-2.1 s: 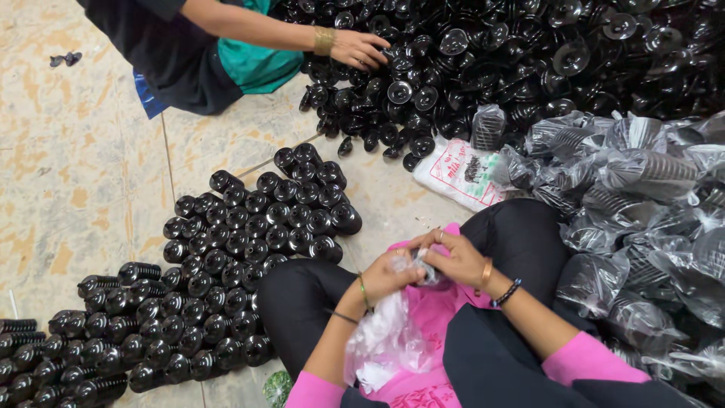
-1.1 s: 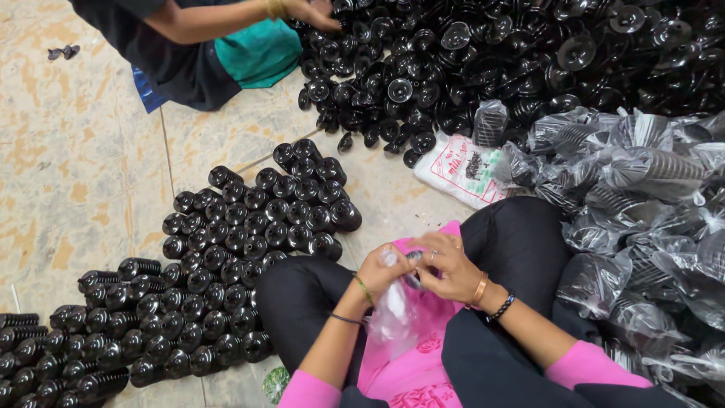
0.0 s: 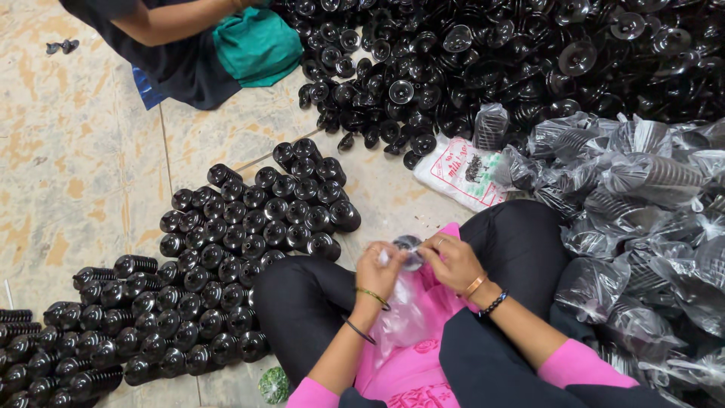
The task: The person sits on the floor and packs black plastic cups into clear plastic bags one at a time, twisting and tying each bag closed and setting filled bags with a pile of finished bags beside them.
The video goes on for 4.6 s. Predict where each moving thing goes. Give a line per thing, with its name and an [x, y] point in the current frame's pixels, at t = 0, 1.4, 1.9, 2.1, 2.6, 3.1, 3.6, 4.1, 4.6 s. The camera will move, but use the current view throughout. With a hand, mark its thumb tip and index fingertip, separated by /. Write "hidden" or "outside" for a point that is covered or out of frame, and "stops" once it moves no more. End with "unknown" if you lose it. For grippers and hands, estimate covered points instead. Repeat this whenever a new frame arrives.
clear bag filled with black cups: [408, 253] [421, 274] [424, 261] [423, 258] [463, 234] hidden hidden hidden hidden
stack of black plastic cups: [331, 172] [331, 172] [331, 172] [331, 172] [331, 172] [331, 172] [335, 189] [411, 225] [407, 221]
bunch of empty clear plastic bags: [395, 314] [395, 307] [396, 306] [409, 302] [405, 296] [406, 285] [399, 271] [392, 259] [401, 284]
left hand: [405, 253]/[398, 257] [412, 260]/[406, 260] [415, 255]/[408, 255] [408, 246]/[402, 249] [411, 240]/[407, 246] [410, 246]/[405, 227] [377, 226]/[356, 206] [370, 197]/[375, 190] [385, 229]/[384, 229]
right hand: [424, 251]/[424, 250] [423, 270]/[421, 266] [429, 257]/[429, 253] [424, 256]/[425, 248] [506, 221]/[489, 222] [497, 194]/[511, 169] [322, 169]/[320, 163] [404, 218]/[398, 202] [414, 226]/[413, 225]

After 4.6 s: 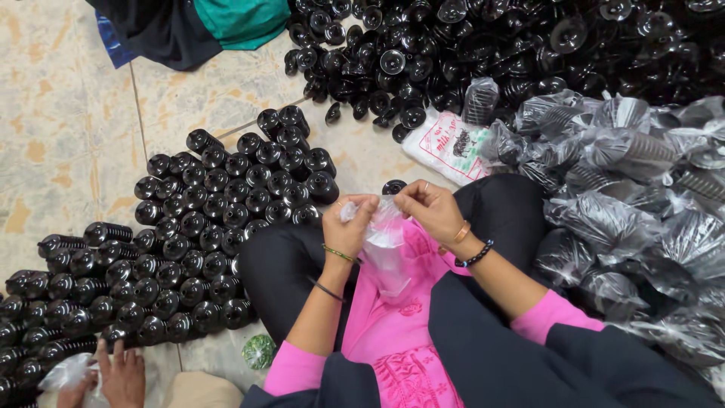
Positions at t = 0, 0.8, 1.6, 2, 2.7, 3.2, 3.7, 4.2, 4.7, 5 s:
stack of black plastic cups: [394, 190] [394, 190] [389, 186] [393, 215] [415, 245] [408, 231] [408, 251] [398, 229] [396, 209] [399, 231]
bunch of empty clear plastic bags: [386, 255] [342, 308] [391, 236] [352, 260] [367, 293] [384, 268] [364, 256] [386, 285] [373, 269] [382, 285]
clear plastic bag: [385, 227] [401, 261] [393, 196] [393, 212] [413, 240] [405, 227] [405, 247] [397, 227] [395, 208] [398, 229]
left hand: [373, 201]/[371, 201] [362, 258]/[364, 255] [374, 170]/[376, 172] [372, 195]/[375, 198] [405, 225]/[397, 226] [389, 219]/[381, 223] [396, 231]/[393, 228] [393, 219]/[388, 224] [373, 211]/[361, 216] [391, 215]/[393, 218]
right hand: [401, 199]/[400, 198] [423, 244]/[420, 249] [379, 183]/[384, 177] [413, 195]/[413, 192] [412, 212]/[410, 207] [405, 224]/[410, 220] [406, 232]/[405, 228] [402, 225]/[401, 217] [423, 205]/[423, 204] [409, 230]/[412, 224]

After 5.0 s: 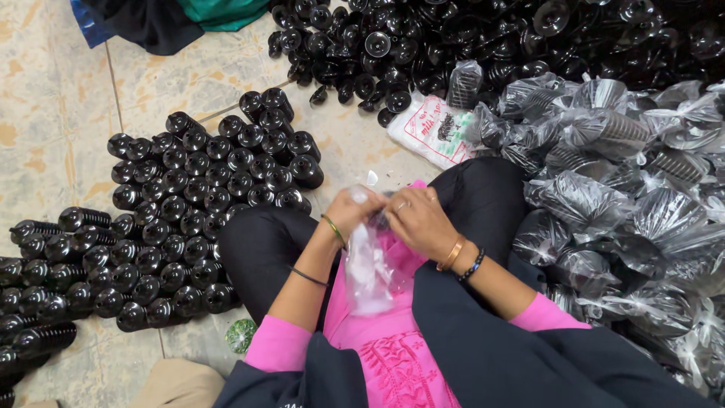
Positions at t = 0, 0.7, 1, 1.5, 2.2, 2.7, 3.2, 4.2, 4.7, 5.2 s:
stack of black plastic cups: [383, 214] [387, 217] [390, 229] [390, 228] [556, 197] hidden hidden hidden hidden hidden
stack of black plastic cups: [306, 171] [306, 171] [306, 171] [306, 171] [306, 171] [306, 171] [353, 179] [350, 176] [365, 190] [368, 183]
bunch of empty clear plastic bags: [367, 270] [366, 248] [341, 268] [370, 265] [347, 276] [375, 251] [370, 253] [367, 223] [351, 244] [371, 237]
clear plastic bag: [383, 213] [386, 214] [390, 227] [390, 225] [562, 193] hidden hidden hidden hidden hidden
left hand: [377, 200]/[378, 203] [378, 204]/[371, 206] [382, 217]/[373, 214] [374, 203]/[367, 205] [370, 207]/[369, 216] [335, 191]/[342, 194] [324, 193]/[333, 195] [310, 183]/[323, 184] [311, 189]/[322, 195] [359, 189]/[357, 186]
right hand: [393, 213]/[396, 207] [393, 210]/[395, 207] [391, 216]/[391, 213] [395, 205]/[392, 198] [610, 172]/[589, 161] [325, 176]/[318, 150] [346, 195]/[337, 163] [349, 196]/[347, 196] [360, 205]/[350, 175] [381, 189]/[378, 187]

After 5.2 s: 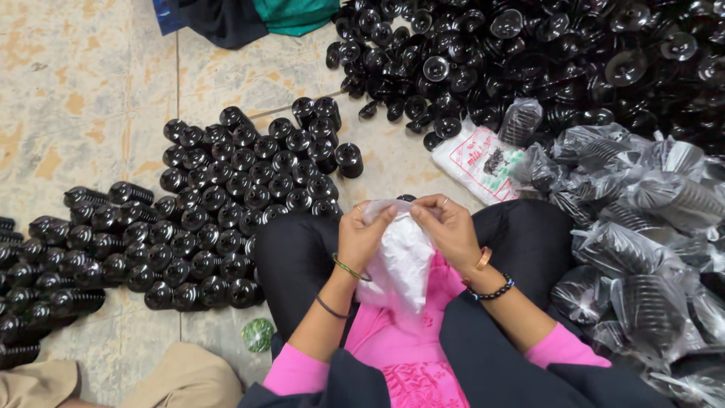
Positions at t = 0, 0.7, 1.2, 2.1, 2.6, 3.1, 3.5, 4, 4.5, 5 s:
stack of black plastic cups: [406, 201] [406, 201] [406, 201] [402, 213] [405, 235] [404, 242] [414, 261] [415, 230] [418, 244] [409, 233]
bunch of empty clear plastic bags: [399, 258] [390, 276] [375, 289] [396, 252] [351, 252] [369, 268] [367, 282] [366, 286] [381, 290] [373, 287]
clear plastic bag: [393, 223] [407, 254] [404, 252] [402, 219] [404, 229] [402, 238] [412, 254] [413, 228] [416, 242] [408, 231]
left hand: [395, 209]/[393, 206] [394, 213]/[387, 223] [381, 223]/[387, 234] [385, 206]/[380, 205] [388, 195]/[393, 199] [402, 204]/[406, 215] [412, 232]/[401, 231] [404, 223]/[394, 225] [406, 242]/[407, 237] [395, 223]/[389, 222]
right hand: [416, 212]/[414, 209] [417, 210]/[413, 218] [419, 209]/[413, 221] [400, 207]/[401, 207] [421, 190]/[420, 192] [423, 243]/[418, 238] [416, 237]/[412, 222] [416, 240]/[418, 235] [420, 236]/[420, 233] [411, 233]/[407, 219]

